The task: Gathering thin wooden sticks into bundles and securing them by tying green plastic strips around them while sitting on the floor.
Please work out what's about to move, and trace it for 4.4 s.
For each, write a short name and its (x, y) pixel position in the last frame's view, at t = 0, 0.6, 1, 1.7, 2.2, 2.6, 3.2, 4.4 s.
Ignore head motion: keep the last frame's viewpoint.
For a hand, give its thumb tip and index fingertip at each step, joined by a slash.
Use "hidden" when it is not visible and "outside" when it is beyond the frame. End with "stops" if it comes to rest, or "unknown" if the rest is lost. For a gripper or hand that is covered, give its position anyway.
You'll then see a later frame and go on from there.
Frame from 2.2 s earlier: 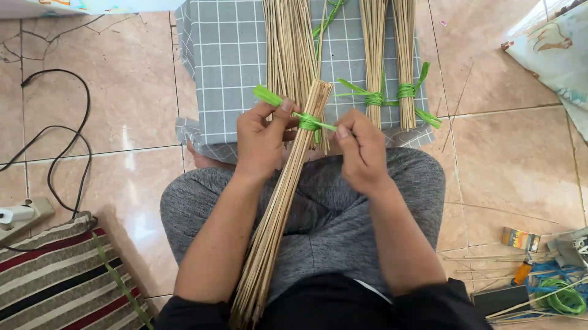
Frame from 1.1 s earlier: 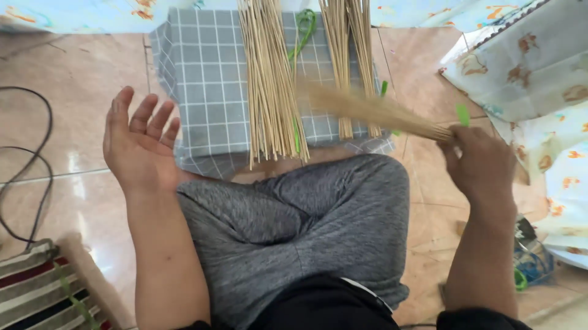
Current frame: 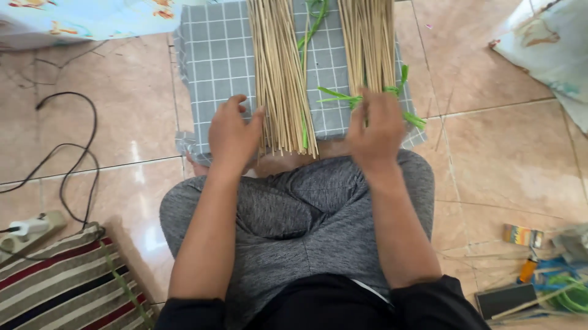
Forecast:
bundle of thin wooden sticks: (279, 73) (274, 64) (272, 63) (274, 65) (272, 65) (270, 64) (270, 54) (264, 55)
left hand: (262, 110)/(243, 100) (281, 90)/(255, 90) (287, 96)/(259, 91) (285, 100)/(260, 93) (285, 100)/(261, 94) (280, 103)/(262, 93) (275, 96)/(260, 77) (271, 94)/(261, 89)
right hand: (364, 100)/(358, 89) (306, 137)/(306, 121) (295, 144)/(290, 130) (298, 139)/(297, 125) (305, 141)/(305, 125) (315, 133)/(309, 129) (309, 141)/(317, 123) (329, 136)/(328, 129)

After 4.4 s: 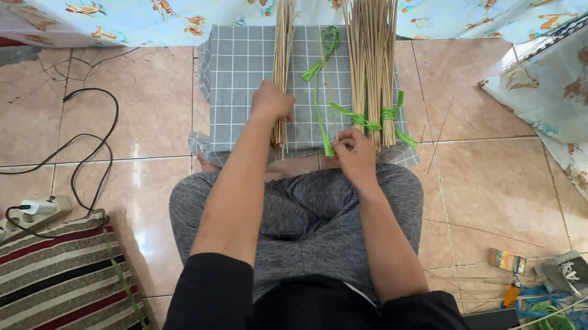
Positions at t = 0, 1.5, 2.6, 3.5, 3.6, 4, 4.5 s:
bundle of thin wooden sticks: (282, 69) (319, 58) (346, 50) (333, 53) (334, 55) (339, 48) (346, 53)
left hand: (284, 103)/(275, 99) (323, 125)/(325, 116) (318, 112)/(312, 107) (315, 111)/(314, 98) (314, 111)/(313, 101) (319, 118)/(321, 105) (326, 127)/(326, 128)
right hand: (334, 144)/(334, 139) (319, 129)/(351, 55) (290, 75)/(294, 78) (289, 78)/(292, 71) (287, 78)/(293, 63) (298, 62)/(298, 54) (302, 54)/(313, 41)

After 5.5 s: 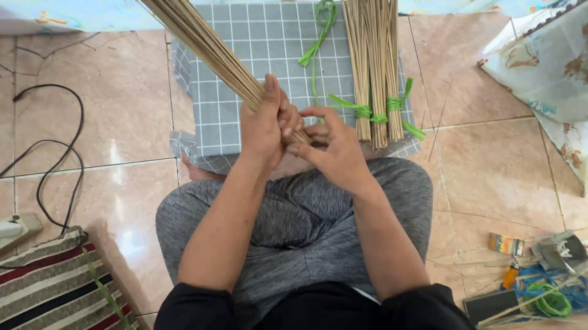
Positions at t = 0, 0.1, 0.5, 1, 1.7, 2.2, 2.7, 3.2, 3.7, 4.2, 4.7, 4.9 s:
bundle of thin wooden sticks: (216, 57) (221, 58) (213, 52) (239, 56) (159, 157) (148, 171) (199, 159) (135, 133) (193, 180) (204, 177) (198, 177) (118, 149)
green plastic strip: (313, 60) (313, 60) (313, 60) (313, 60) (313, 60) (320, 63) (348, 96) (281, 120) (305, 171) (292, 122) (294, 116) (300, 156)
left hand: (262, 77)/(282, 110) (265, 74)/(283, 109) (261, 79)/(283, 114) (312, 105)/(323, 111) (270, 169)/(268, 171) (251, 154)/(248, 160) (297, 145)/(286, 114) (226, 105)/(226, 87) (319, 174)/(304, 109) (330, 166)/(320, 149) (329, 154)/(312, 144) (299, 161)/(275, 142)
right hand: (290, 148)/(301, 114) (294, 146)/(304, 116) (291, 160)/(307, 127) (293, 147)/(297, 130) (296, 180)/(299, 172) (331, 131)/(326, 131) (308, 140)/(302, 123) (325, 151)/(317, 146) (315, 130)/(313, 140) (319, 154)/(311, 162) (321, 163)/(311, 163) (338, 189)/(335, 185)

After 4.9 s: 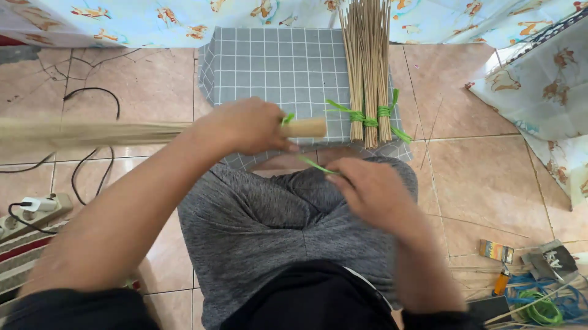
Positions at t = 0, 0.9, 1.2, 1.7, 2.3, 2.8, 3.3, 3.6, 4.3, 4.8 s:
bundle of thin wooden sticks: (147, 133) (149, 143) (164, 134) (153, 144) (142, 154) (171, 184) (167, 164) (203, 175) (173, 179) (159, 166)
green plastic strip: (299, 151) (283, 125) (317, 161) (303, 144) (284, 133) (320, 184) (305, 166) (314, 156) (316, 176) (292, 139)
left hand: (297, 152)/(277, 138) (264, 124)/(261, 129) (292, 155)/(286, 158) (266, 136)/(264, 143) (257, 129)/(258, 135) (295, 179)/(289, 181) (274, 156)/(272, 166) (292, 161)/(283, 172) (297, 170)/(289, 173) (269, 132)/(264, 140)
right hand: (331, 174)/(329, 173) (296, 196)/(295, 192) (371, 113)/(353, 105) (335, 165)/(331, 172) (328, 210)/(312, 202) (312, 94)/(307, 89) (353, 174)/(340, 180) (305, 182)/(306, 187) (320, 80)/(322, 79) (345, 191)/(337, 195)

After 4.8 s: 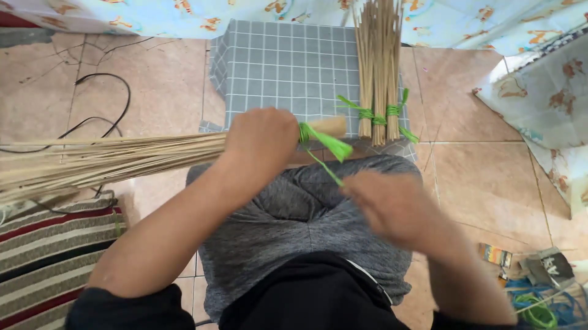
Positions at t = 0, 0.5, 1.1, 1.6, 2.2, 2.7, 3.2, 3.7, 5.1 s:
bundle of thin wooden sticks: (170, 153) (184, 172) (243, 189) (282, 212) (288, 196) (287, 197) (286, 195) (288, 197) (291, 197)
green plastic strip: (305, 134) (318, 149) (342, 183) (335, 144) (323, 128) (323, 115) (319, 115) (321, 120) (321, 125)
left hand: (281, 126)/(275, 133) (294, 147)/(294, 144) (337, 195)/(321, 184) (330, 129)/(333, 132) (320, 119)/(314, 106) (323, 118)/(324, 116) (322, 117)/(322, 108) (318, 127)/(315, 128) (306, 118)/(310, 119)
right hand: (356, 190)/(347, 193) (324, 175)/(318, 177) (342, 119)/(341, 126) (342, 156)/(341, 162) (329, 119)/(326, 109) (327, 117)/(326, 112) (323, 109)/(319, 117) (335, 106)/(339, 87) (310, 145)/(305, 143)

